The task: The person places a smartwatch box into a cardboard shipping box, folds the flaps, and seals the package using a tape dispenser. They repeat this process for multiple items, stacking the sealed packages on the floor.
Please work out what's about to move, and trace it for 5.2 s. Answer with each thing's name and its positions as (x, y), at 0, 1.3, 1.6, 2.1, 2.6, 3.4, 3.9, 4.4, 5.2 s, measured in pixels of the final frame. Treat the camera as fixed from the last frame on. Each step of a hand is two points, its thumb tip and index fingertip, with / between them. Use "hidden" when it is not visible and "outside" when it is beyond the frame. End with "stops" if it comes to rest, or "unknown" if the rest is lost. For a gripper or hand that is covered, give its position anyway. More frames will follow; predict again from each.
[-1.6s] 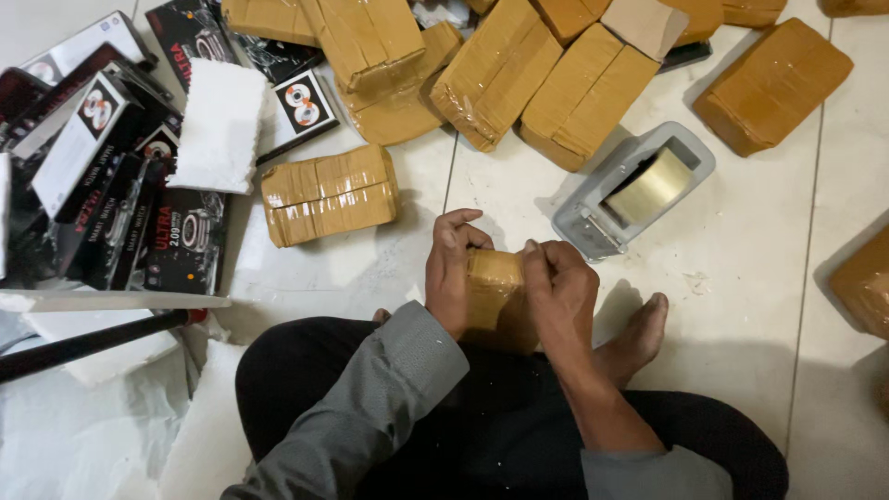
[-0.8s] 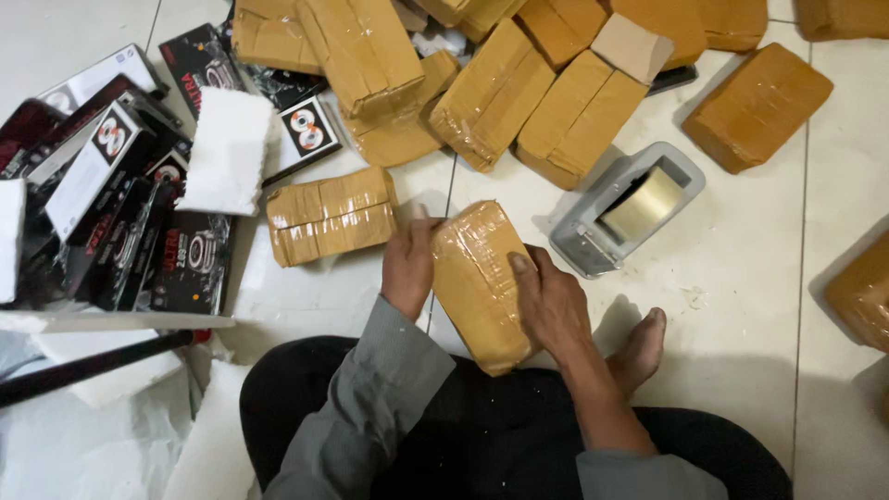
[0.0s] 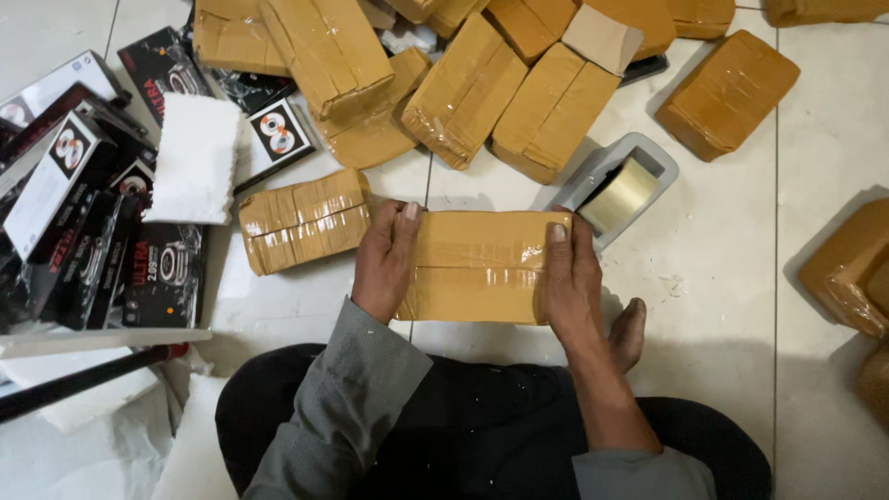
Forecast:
tan taped cardboard box: (481, 267) (530, 256) (505, 260) (493, 263) (499, 261) (495, 276) (534, 300) (472, 254) (607, 185)
left hand: (412, 207)/(420, 213) (444, 268)/(437, 179) (425, 230)/(431, 193) (405, 211)/(415, 184) (471, 259)/(430, 187) (494, 278)/(468, 206) (496, 281)/(470, 264) (456, 241)/(407, 189) (443, 229)/(451, 207)
right hand: (557, 227)/(557, 212) (670, 218)/(609, 184) (628, 215)/(584, 192) (599, 215)/(562, 212) (551, 232)/(561, 207) (523, 256)/(540, 215) (579, 240)/(588, 211) (481, 269)/(522, 214) (637, 255)/(625, 236)

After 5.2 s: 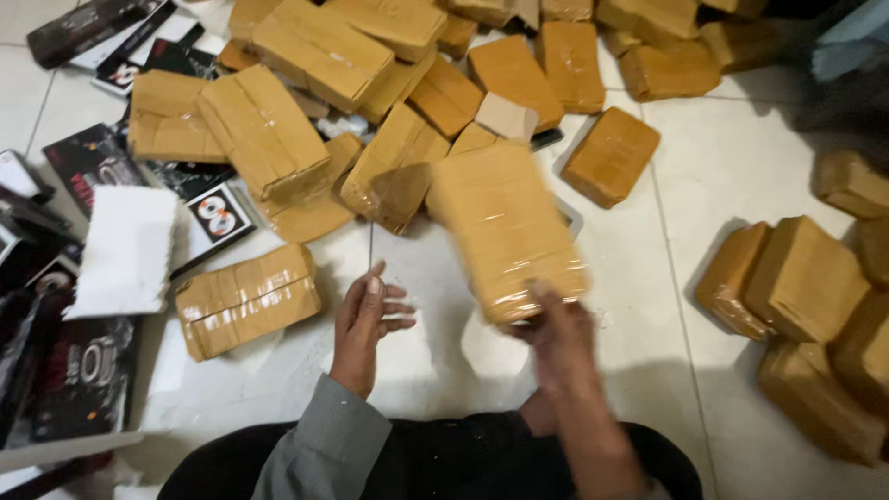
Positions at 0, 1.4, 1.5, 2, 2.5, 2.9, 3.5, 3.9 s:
gray tape dispenser: (523, 239) (523, 239) (523, 239) (523, 239) (523, 239) (517, 250) (541, 220) (541, 220)
left hand: (374, 285)/(381, 265) (408, 321)/(390, 305) (408, 328)/(383, 300) (394, 369)/(379, 301) stops
right hand: (542, 286)/(534, 272) (455, 369)/(454, 324) (459, 377)/(456, 325) (451, 391)/(446, 336) (446, 377)/(446, 326) (451, 360)/(457, 303) (454, 364)/(467, 293) (446, 401)/(429, 297)

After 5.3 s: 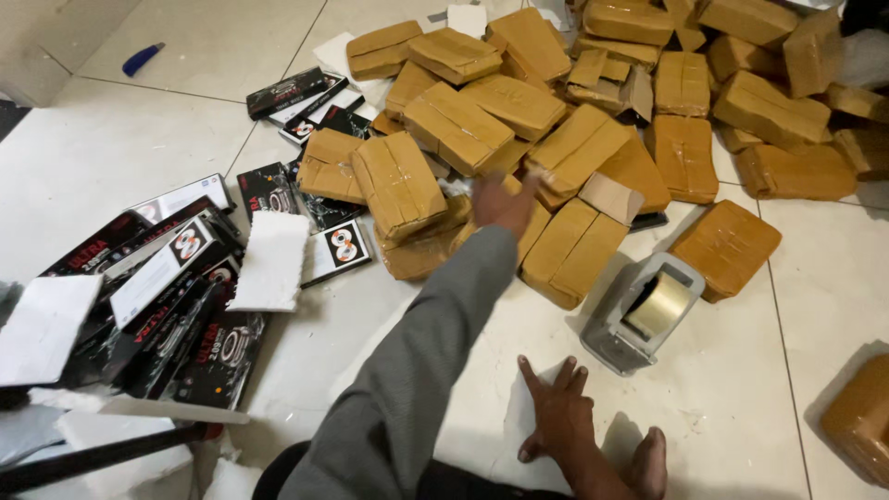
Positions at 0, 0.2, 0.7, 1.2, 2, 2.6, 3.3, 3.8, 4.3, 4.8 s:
tan cardboard box with center seam: (457, 128) (456, 127) (482, 151) (538, 331) (511, 334) (514, 337) (514, 337) (507, 341) (523, 353) (478, 349)
tan box with glossy tape: (576, 147) (536, 170) stops
left hand: (539, 172)/(500, 168) (474, 164)/(461, 175) (484, 185)/(478, 195) (507, 379)/(503, 354) (508, 340)/(503, 331) (507, 344)/(460, 286) (499, 354)/(504, 324) (491, 342)/(499, 320) (516, 375)/(510, 335) (452, 301)/(438, 283)
right hand: (524, 464)/(525, 355) (523, 466)/(524, 356) (531, 462)/(525, 361) (558, 365)/(568, 334) (517, 382)/(564, 320) (585, 358)/(555, 351) (539, 365)/(541, 335) (535, 367)/(532, 340) (534, 378)/(540, 347) (540, 359)/(527, 327)

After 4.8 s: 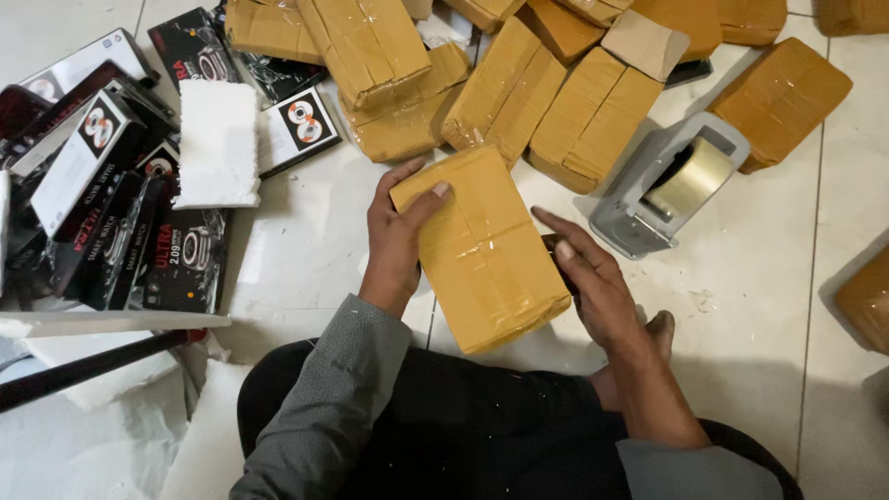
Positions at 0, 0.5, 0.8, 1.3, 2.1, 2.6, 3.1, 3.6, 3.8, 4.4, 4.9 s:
tan cardboard box with center seam: (481, 250) (518, 286) (520, 287) (487, 296) (486, 306) (488, 305) (488, 305) (491, 313) (490, 313) (490, 318) (493, 320)
left hand: (446, 188)/(427, 161) (456, 203)/(478, 219) (460, 196)/(491, 204) (484, 235)/(497, 211) (492, 246)/(496, 225) (499, 257)/(483, 231) (484, 251)/(471, 243) (492, 272)/(484, 263) (489, 278)/(481, 267) (494, 293)/(482, 274) (493, 280)/(479, 272)
right hand: (552, 254)/(537, 214) (529, 296)/(536, 232) (539, 260)/(543, 241) (509, 276)/(524, 273) (551, 240)/(531, 223) (534, 253)/(534, 222) (530, 259)/(539, 220) (552, 251)/(530, 251) (552, 254)/(528, 252) (528, 263)/(531, 265) (524, 264)/(528, 264)

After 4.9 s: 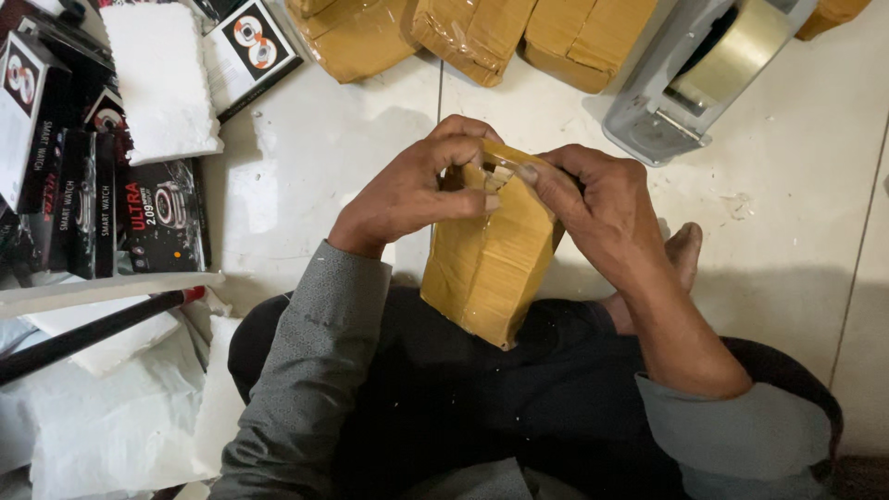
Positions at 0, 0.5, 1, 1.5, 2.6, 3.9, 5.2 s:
tan cardboard box with center seam: (492, 247) (494, 248) (496, 244) (498, 243) (492, 215) (501, 155) (512, 177)
left hand: (487, 199)/(469, 190) (482, 198)/(462, 190) (497, 227)/(490, 187) (497, 228)/(461, 207) (491, 151)/(465, 143) (487, 189)/(439, 112) (506, 176)/(479, 99)
right hand: (526, 173)/(532, 170) (526, 185)/(530, 168) (526, 183)/(527, 164) (529, 180)/(533, 173) (488, 239)/(512, 209) (511, 199)/(530, 175) (542, 194)/(550, 131)

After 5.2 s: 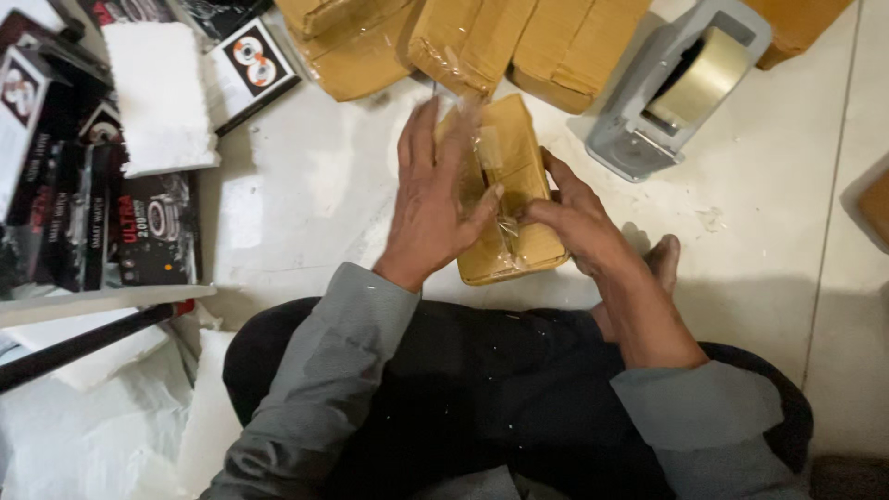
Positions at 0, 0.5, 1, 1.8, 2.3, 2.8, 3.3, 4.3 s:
tan cardboard box with center seam: (500, 192) (504, 205) (503, 238) (509, 253) (503, 245) (504, 179) (495, 164) (495, 164)
left hand: (495, 191)/(470, 118) (539, 282)/(512, 214) (519, 262)/(502, 236) (533, 302)/(523, 291) (513, 296)/(487, 238) (464, 206)/(477, 194) (450, 164)/(461, 164) (480, 159)/(438, 99)
right hand: (528, 208)/(536, 150) (574, 139)/(535, 145) (536, 166)/(516, 168) (512, 184)/(510, 200) (529, 174)/(526, 193) (573, 189)/(589, 198) (529, 179)/(531, 180) (559, 171)/(565, 164)

